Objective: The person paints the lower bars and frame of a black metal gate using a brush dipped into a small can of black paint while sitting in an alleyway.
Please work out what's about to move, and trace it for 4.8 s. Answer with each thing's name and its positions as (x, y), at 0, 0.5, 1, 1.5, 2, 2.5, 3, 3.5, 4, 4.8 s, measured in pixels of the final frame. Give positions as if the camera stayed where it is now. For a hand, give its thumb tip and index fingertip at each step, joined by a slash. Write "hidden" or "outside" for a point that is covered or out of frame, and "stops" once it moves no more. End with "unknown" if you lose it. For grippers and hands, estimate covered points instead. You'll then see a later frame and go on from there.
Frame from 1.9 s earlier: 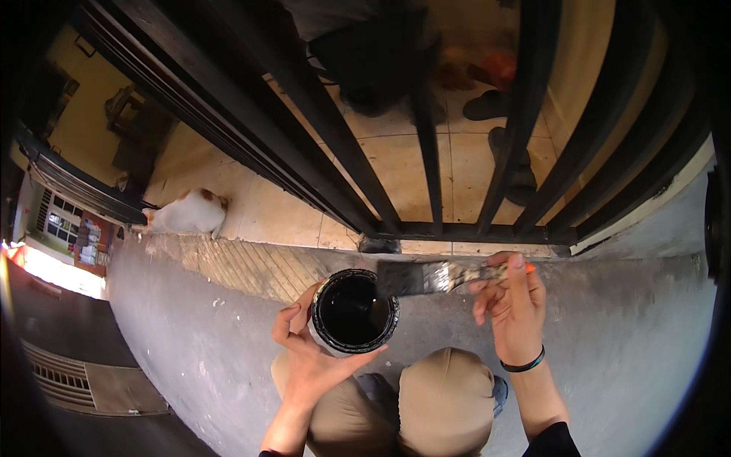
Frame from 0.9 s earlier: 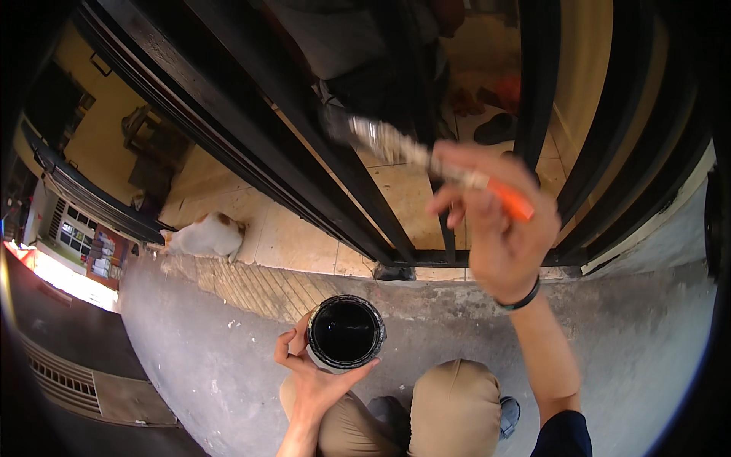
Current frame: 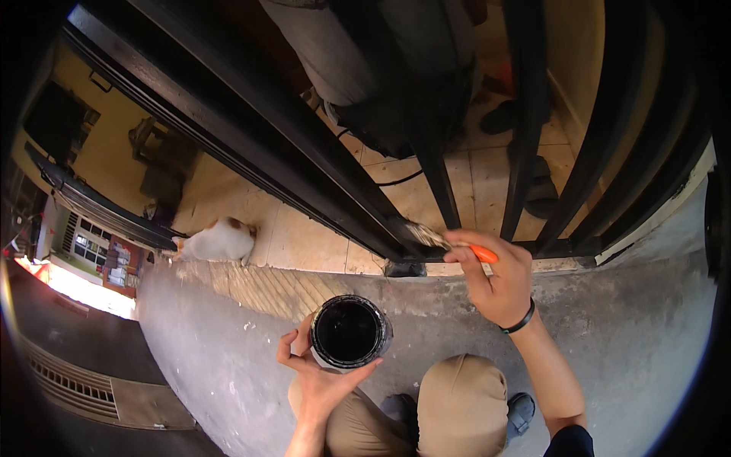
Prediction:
paintbrush with orange handle: (448, 243) (398, 218) outside (362, 127) (346, 246) (333, 197) (352, 93) (437, 168) (449, 240) (404, 250)
left hand: (379, 361)/(298, 331) (378, 359)/(299, 332) (385, 353)/(308, 328) (380, 359)/(298, 332) (391, 355)/(309, 331) (391, 360)/(302, 333) (387, 364)/(296, 336) (376, 362)/(284, 334) (372, 363)/(279, 335) (373, 360)/(275, 341)
right hand: (450, 251)/(447, 232) (429, 244)/(419, 213) (369, 94)/(331, 26) (377, 159)/(371, 119) (363, 283)/(353, 254) (349, 245)/(340, 208) (404, 150)/(390, 108) (467, 190)/(452, 157) (464, 241)/(458, 233) (412, 288)/(405, 269)

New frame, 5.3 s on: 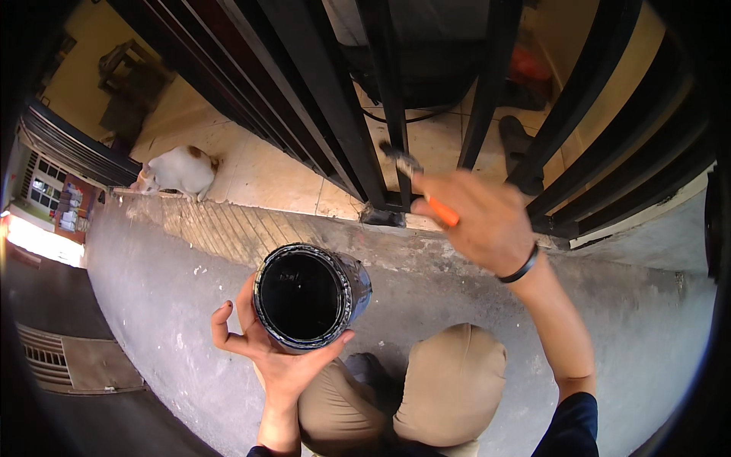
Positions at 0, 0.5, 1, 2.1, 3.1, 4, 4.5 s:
small can of black paint: (313, 296) (316, 295) (356, 287) (352, 288) (387, 299) (475, 289) (493, 297)
paintbrush with orange handle: (418, 182) (420, 207) outside hidden (613, 329) (573, 355) (562, 341)
right hand: (419, 220)/(424, 189) (429, 243)/(425, 216) (447, 20)/outside unknown

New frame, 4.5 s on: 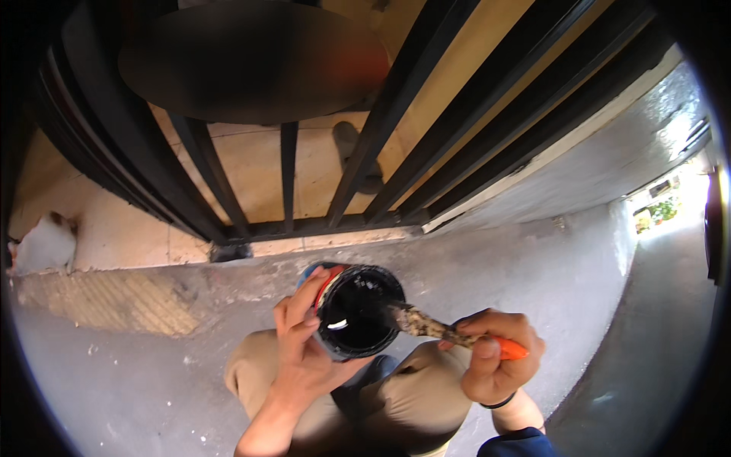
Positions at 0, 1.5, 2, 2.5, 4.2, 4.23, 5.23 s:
small can of black paint: (356, 310) (315, 315) (314, 312) (328, 307) (262, 323) (259, 323) (177, 364)
paintbrush with orange handle: (440, 331) (350, 315) (362, 327) (388, 337) (342, 334) (341, 327) (236, 215)
left hand: (378, 337)/(319, 317) (349, 343)/(272, 346) (346, 341)/(274, 335) (349, 336)/(284, 316) (289, 348)/(211, 326) (288, 348)/(210, 325) (215, 388)/(116, 386)
right hand: (475, 348)/(473, 322) (354, 311)/(359, 304) (366, 329)/(371, 319) (396, 354)/(400, 334) (365, 352)/(355, 327) (366, 344)/(356, 321) (253, 241)/(246, 220)

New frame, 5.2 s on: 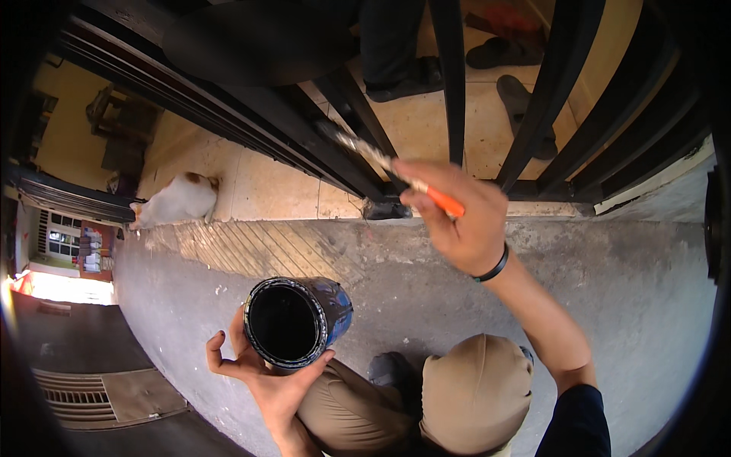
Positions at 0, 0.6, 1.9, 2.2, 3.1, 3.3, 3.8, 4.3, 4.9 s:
paintbrush with orange handle: (388, 165) (383, 165) (312, 76) (317, 105) (253, 57) outside (330, 126) (344, 191) (297, 113)
left hand: (328, 353)/(214, 332) (333, 354)/(216, 334) (336, 349)/(234, 331) (345, 351)/(241, 328) (345, 353)/(241, 327) (343, 351)/(240, 328) (341, 352)/(237, 332) (349, 353)/(244, 330) (345, 353)/(243, 336)
right hand: (409, 197)/(401, 171) (393, 203)/(397, 169) (325, 96)/(320, 60) (351, 139)/(343, 104) (268, 68)/(268, 23) (188, 22)/outside (339, 137)/(339, 108) (358, 232)/(332, 185) (352, 176)/(297, 138)

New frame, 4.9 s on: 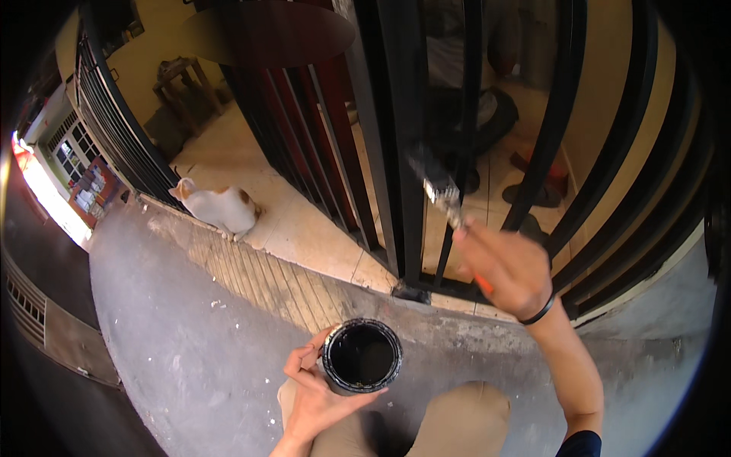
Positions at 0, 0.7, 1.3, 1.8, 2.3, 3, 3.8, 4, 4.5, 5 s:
small can of black paint: (362, 356) (356, 354) (359, 354) (361, 354) (360, 354) (359, 354) (338, 348) (318, 337) (304, 334) (307, 342)
paintbrush with orange handle: (453, 219) (454, 256) (439, 273) (438, 282) (443, 299) (437, 295) (450, 304) (449, 318) (442, 292) (436, 308)
left hand: (383, 385)/(317, 348) (374, 389)/(290, 340) (374, 386)/(291, 336) (373, 387)/(293, 334) unknown
right hand: (461, 263)/(460, 236) (444, 290)/(452, 267) (438, 294)/(447, 274) (432, 298)/(439, 282) (446, 304)/(443, 295) (437, 305)/(441, 292) (456, 309)/(458, 302) (455, 314)/(456, 311) (442, 294)/(444, 286) (443, 329)/(441, 318)

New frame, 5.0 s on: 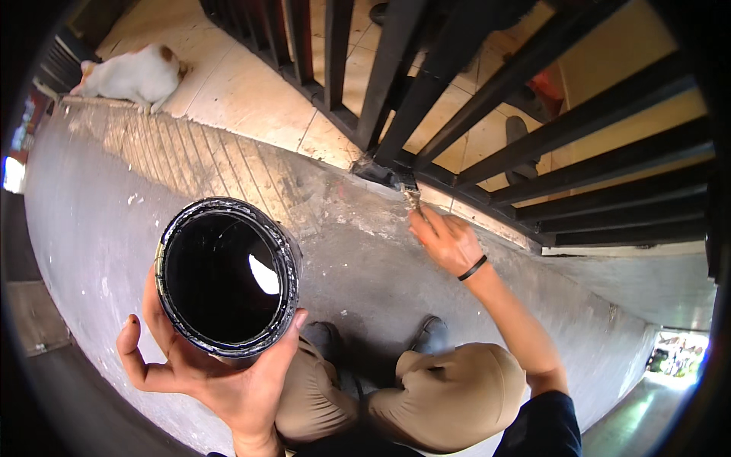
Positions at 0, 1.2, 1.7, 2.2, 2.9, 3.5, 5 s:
small can of black paint: (228, 279) (243, 283) (253, 280) (260, 276) (243, 270) (252, 272) (297, 277)
paintbrush with orange handle: (413, 201) (453, 213) (483, 238) (479, 232) (503, 139) (583, 82) hidden
left hand: (294, 313)/(122, 314) (304, 315)/(128, 318) (304, 310)/(135, 309) (308, 310)/(136, 305) (292, 306)/(144, 302) (300, 301)/(159, 291) (353, 331)/(179, 299)
right hand: (419, 231)/(420, 216) (444, 233)/(450, 218) (472, 256)/(479, 243) (467, 248)/(473, 235) (514, 157)/(516, 136) (579, 112)/(593, 88) unknown

